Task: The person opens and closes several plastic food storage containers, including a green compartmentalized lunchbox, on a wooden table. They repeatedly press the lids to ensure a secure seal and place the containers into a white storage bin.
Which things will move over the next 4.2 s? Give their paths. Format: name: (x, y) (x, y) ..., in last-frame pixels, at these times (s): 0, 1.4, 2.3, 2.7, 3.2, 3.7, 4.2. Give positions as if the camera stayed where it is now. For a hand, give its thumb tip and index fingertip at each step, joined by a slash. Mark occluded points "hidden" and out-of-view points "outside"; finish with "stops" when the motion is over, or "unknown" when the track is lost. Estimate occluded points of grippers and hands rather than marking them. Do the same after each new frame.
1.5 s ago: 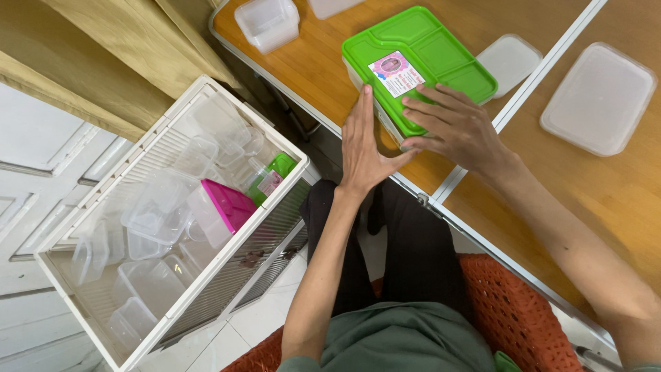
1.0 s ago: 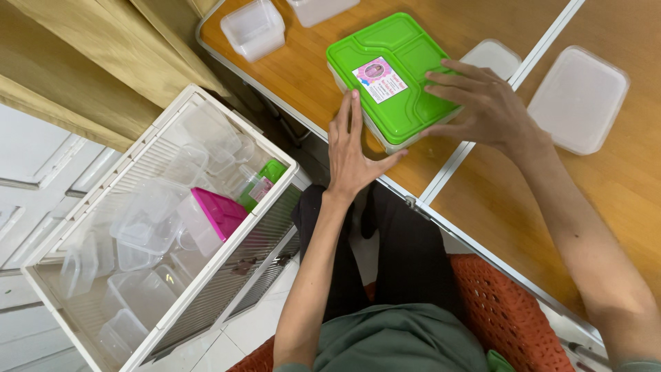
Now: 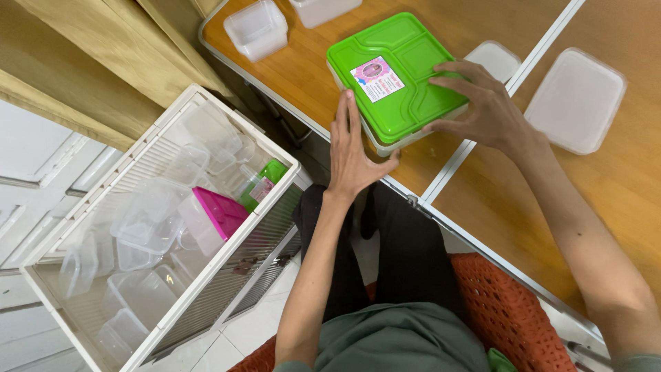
green lunchbox lid: (396, 76) (436, 42) (524, 11) (542, 10) outside (621, 12) (615, 31)
left hand: (395, 153)/(347, 92) (382, 117)/(356, 79) (454, 44)/(451, 21) (480, 34)/(482, 3) (536, 8)/outside (547, 25)/(558, 16) (559, 31)/(566, 25)
right hand: (429, 132)/(433, 82) (467, 93)/(474, 50) (621, 13)/(572, 32) (619, 31)/(631, 1) outside outside (660, 66)/outside

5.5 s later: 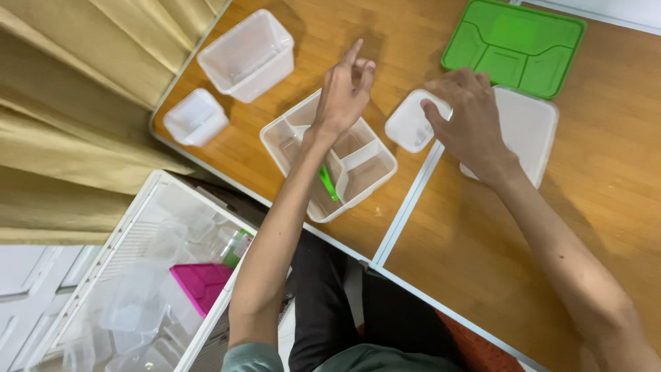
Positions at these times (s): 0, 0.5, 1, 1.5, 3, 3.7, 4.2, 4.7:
clear divided lunchbox with green spoon: (328, 155) (329, 147) (325, 152) (335, 118) (437, 19) (435, 51) stops
small translucent lid: (415, 120) (415, 120) (415, 120) (415, 120) (415, 120) (415, 120) (410, 119) (458, 128)
left hand: (370, 68)/(359, 39) (275, 140)/(251, 121) (278, 158)/(266, 139) (282, 133)/(264, 119) (396, 36)/(381, 22) (404, 81)/(399, 65) (417, 147)/(385, 108) (463, 155)/(437, 119)
right hand: (427, 106)/(429, 87) (366, 154)/(370, 126) (376, 140)/(386, 130) (405, 102)/(411, 76) (484, 29)/outside (500, 40)/(518, 20) (433, 104)/(433, 101) (488, 117)/(488, 112)

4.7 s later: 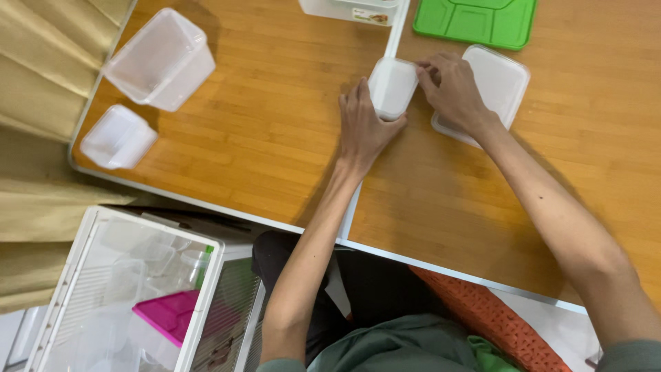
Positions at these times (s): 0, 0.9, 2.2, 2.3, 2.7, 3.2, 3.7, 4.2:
small translucent lid: (393, 88) (403, 90) (396, 87) (397, 87) (380, 96) (380, 96) hidden hidden
large translucent lid: (485, 95) (483, 107) (459, 103) (458, 102) (457, 99) (457, 99) hidden hidden
container with pink lid: (165, 318) (165, 318) (165, 318) (165, 318) (165, 318) (165, 318) (165, 318) (150, 341)
left hand: (404, 116)/(370, 84) (417, 122)/(376, 81) (423, 103)/(391, 63) (418, 99)/(387, 62) (363, 100)/(340, 77) (207, 186)/(192, 174) (133, 289)/(127, 280) (143, 316)/(131, 307)
right hand: (420, 71)/(420, 65) (457, 78)/(475, 56) (453, 58)/(466, 39) (453, 57)/(466, 36) (382, 73)/(383, 65) (237, 156)/(243, 150) (158, 261)/(160, 255) (194, 278)/(197, 275)

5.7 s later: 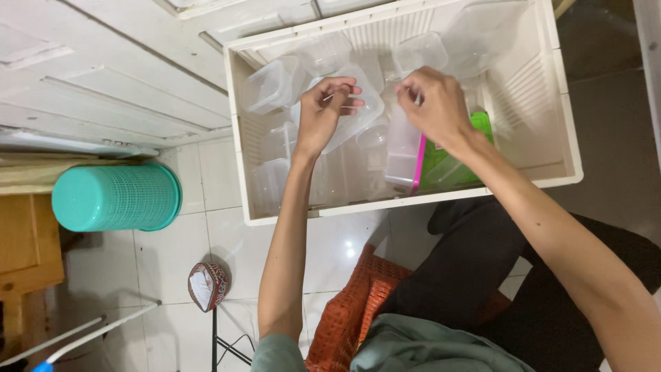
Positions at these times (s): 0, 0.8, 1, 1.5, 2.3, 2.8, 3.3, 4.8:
clear rectangular lidded container: (362, 165) (362, 165) (362, 165) (358, 136) (420, 85) (635, 128) outside outside
clear plastic tub: (346, 103) (414, 57) stops
left hand: (343, 88)/(353, 84) (325, 95)/(329, 76) (318, 113)/(326, 100) (317, 103)/(320, 90) (359, 80)/(375, 73) (538, 211)/(529, 90) outside outside
right hand: (404, 93)/(404, 92) (365, 129)/(364, 127) (348, 149)/(361, 135) (376, 118)/(381, 112) (466, 84)/(482, 65) outside outside outside

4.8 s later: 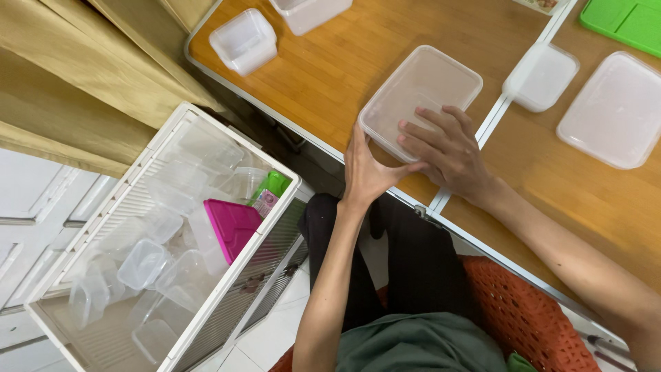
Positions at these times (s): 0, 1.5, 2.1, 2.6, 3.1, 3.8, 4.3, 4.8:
left hand: (427, 163)/(374, 109) (429, 160)/(373, 108) (418, 164)/(374, 105) (418, 162)/(374, 103) (412, 160)/(371, 101) (419, 159)/(367, 105) (419, 164)/(351, 93) (412, 160)/(377, 104)
right hand: (404, 165)/(401, 138) (412, 157)/(406, 137) (408, 167)/(407, 138) (407, 152)/(405, 139) (408, 151)/(405, 139) (405, 159)/(405, 135) stops

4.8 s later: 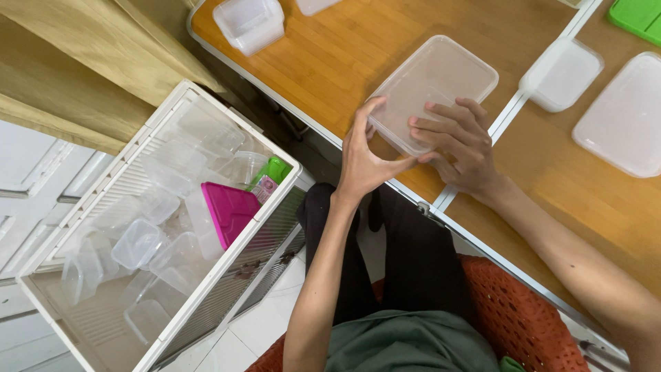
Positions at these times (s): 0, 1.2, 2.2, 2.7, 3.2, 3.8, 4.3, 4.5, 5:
clear rectangular lidded container: (433, 96) (429, 106) (424, 102) (413, 98) (411, 97) (407, 94) (409, 98) stops
left hand: (418, 158)/(386, 97) (414, 160)/(369, 84) (407, 159)/(360, 78) (406, 143)/(333, 77) (402, 134)/(350, 77) (400, 130)/(348, 77) (401, 134)/(344, 81) (408, 139)/(343, 84) (402, 135)/(348, 84)
right hand: (414, 155)/(416, 135) (415, 160)/(428, 125) (408, 149)/(416, 125) (419, 131)/(428, 107) (421, 136)/(428, 113) (436, 125)/(436, 103) (431, 134)/(437, 110) (429, 137)/(435, 111) (429, 139)/(436, 112)

